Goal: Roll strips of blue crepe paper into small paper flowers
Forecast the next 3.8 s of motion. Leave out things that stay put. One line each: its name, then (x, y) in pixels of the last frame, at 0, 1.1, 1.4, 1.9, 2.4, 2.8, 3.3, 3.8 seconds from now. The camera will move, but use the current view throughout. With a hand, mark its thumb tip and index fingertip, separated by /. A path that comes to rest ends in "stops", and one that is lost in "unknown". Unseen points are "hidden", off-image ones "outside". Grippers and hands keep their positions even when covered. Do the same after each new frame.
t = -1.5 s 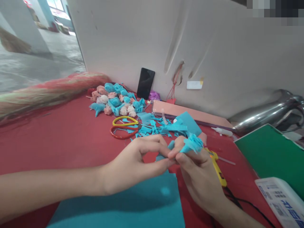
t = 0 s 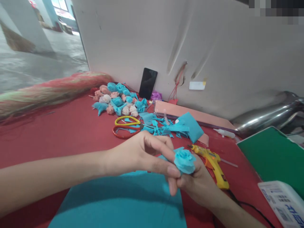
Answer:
blue paper flower on wire stem: (184, 161) (208, 183) (221, 144) (216, 145) (199, 138) (178, 134) (158, 161) (155, 172)
blue crepe paper petal: hidden (173, 144) (176, 140) (172, 137) (166, 132) (164, 155) (145, 200) (141, 218)
left hand: (183, 177)/(184, 177) (180, 166)/(181, 171) (174, 152)/(183, 118) (181, 149)/(182, 144) (172, 137)/(174, 134) (171, 132)/(174, 124) (161, 165)/(172, 172) (149, 176)/(168, 189)
right hand: (174, 181)/(166, 198) (180, 175)/(167, 170) (192, 147)/(182, 157) (191, 148)/(181, 150) (188, 146)/(179, 150) (176, 149)/(172, 159) (158, 176)/(165, 194) (152, 187)/(153, 212)

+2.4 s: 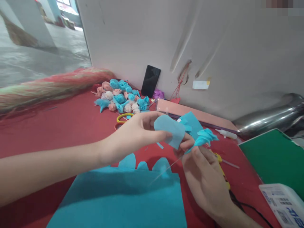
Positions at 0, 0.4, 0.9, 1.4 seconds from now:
blue paper flower on wire stem: (204, 137) (182, 133) (161, 160) (158, 170)
blue crepe paper petal: (170, 130) (167, 153) (148, 198) (144, 216)
left hand: (176, 135)/(178, 132) (175, 131)/(179, 122) (164, 164)/(175, 171) (152, 174)/(171, 188)
right hand: (193, 145)/(183, 149) (181, 148)/(176, 158) (162, 174)/(168, 193) (156, 186)/(155, 210)

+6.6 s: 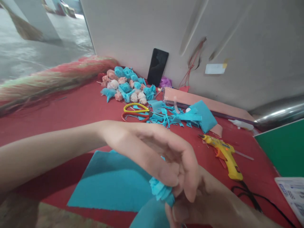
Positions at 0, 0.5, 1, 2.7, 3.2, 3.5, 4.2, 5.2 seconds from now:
blue paper flower on wire stem: (161, 189) (165, 182) (238, 132) (205, 166) (196, 128) (195, 127) (192, 126) (200, 126)
blue crepe paper petal: (150, 217) (146, 214) (196, 121) (204, 148) (183, 124) (183, 123) (180, 123) (195, 143)

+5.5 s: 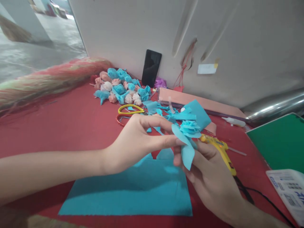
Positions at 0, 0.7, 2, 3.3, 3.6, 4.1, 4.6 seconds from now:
blue paper flower on wire stem: (190, 129) (185, 133) (190, 128) (188, 142) (187, 142) (185, 140) (183, 141)
blue crepe paper petal: (185, 146) (182, 149) (187, 137) (183, 157) (183, 157) (180, 153) (179, 153)
left hand: (187, 141)/(181, 147) (190, 145)/(175, 151) (183, 132)/(178, 134) (175, 136)/(172, 145) (171, 133)/(178, 140) (167, 132)/(178, 136) (162, 132)/(177, 136)
right hand: (178, 142)/(174, 151) (175, 144)/(171, 168) (192, 139)/(185, 158) (191, 154)/(185, 177) (188, 153)/(180, 178) (184, 150)/(175, 173) (176, 149)/(172, 175)

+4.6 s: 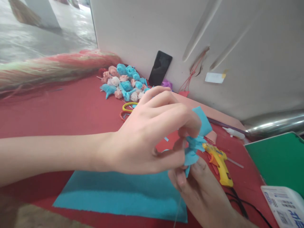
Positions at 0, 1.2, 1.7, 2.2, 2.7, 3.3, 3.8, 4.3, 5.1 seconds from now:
blue paper flower on wire stem: (195, 146) (196, 147) (196, 144) (204, 141) (201, 145) (199, 143) (203, 140) (205, 144) (196, 137)
blue crepe paper petal: (190, 158) (189, 156) (190, 154) (196, 153) (192, 153) (192, 155) (198, 157) (196, 159) (193, 154)
left hand: (173, 134)/(193, 140) (179, 136)/(194, 145) (173, 134)/(191, 143) (192, 138)/(189, 147) (185, 138)/(186, 147) (187, 135)/(180, 145) (191, 140)/(191, 150) (189, 142)/(192, 151) (185, 137)/(185, 145)
right hand: (187, 153)/(179, 178) (182, 154)/(181, 175) (181, 153)/(175, 172) (192, 154)/(185, 164) (189, 152)/(183, 171) (190, 154)/(181, 174) (200, 155)/(194, 171) (184, 157)/(175, 171) (191, 152)/(189, 177)

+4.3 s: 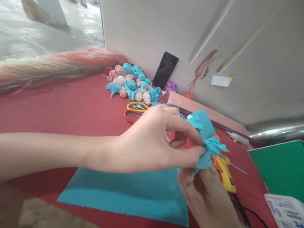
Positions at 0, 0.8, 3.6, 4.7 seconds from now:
blue paper flower on wire stem: (213, 148) (204, 140) (218, 208) (206, 126)
blue crepe paper petal: (203, 162) (201, 157) (216, 180) (202, 139)
left hand: (196, 145)/(200, 154) (192, 139)/(192, 148) (217, 174)/(215, 190) (197, 122)/(200, 117)
right hand: (190, 159)/(180, 173) (199, 155)/(197, 181) (204, 181)/(193, 174) (200, 147)/(198, 176)

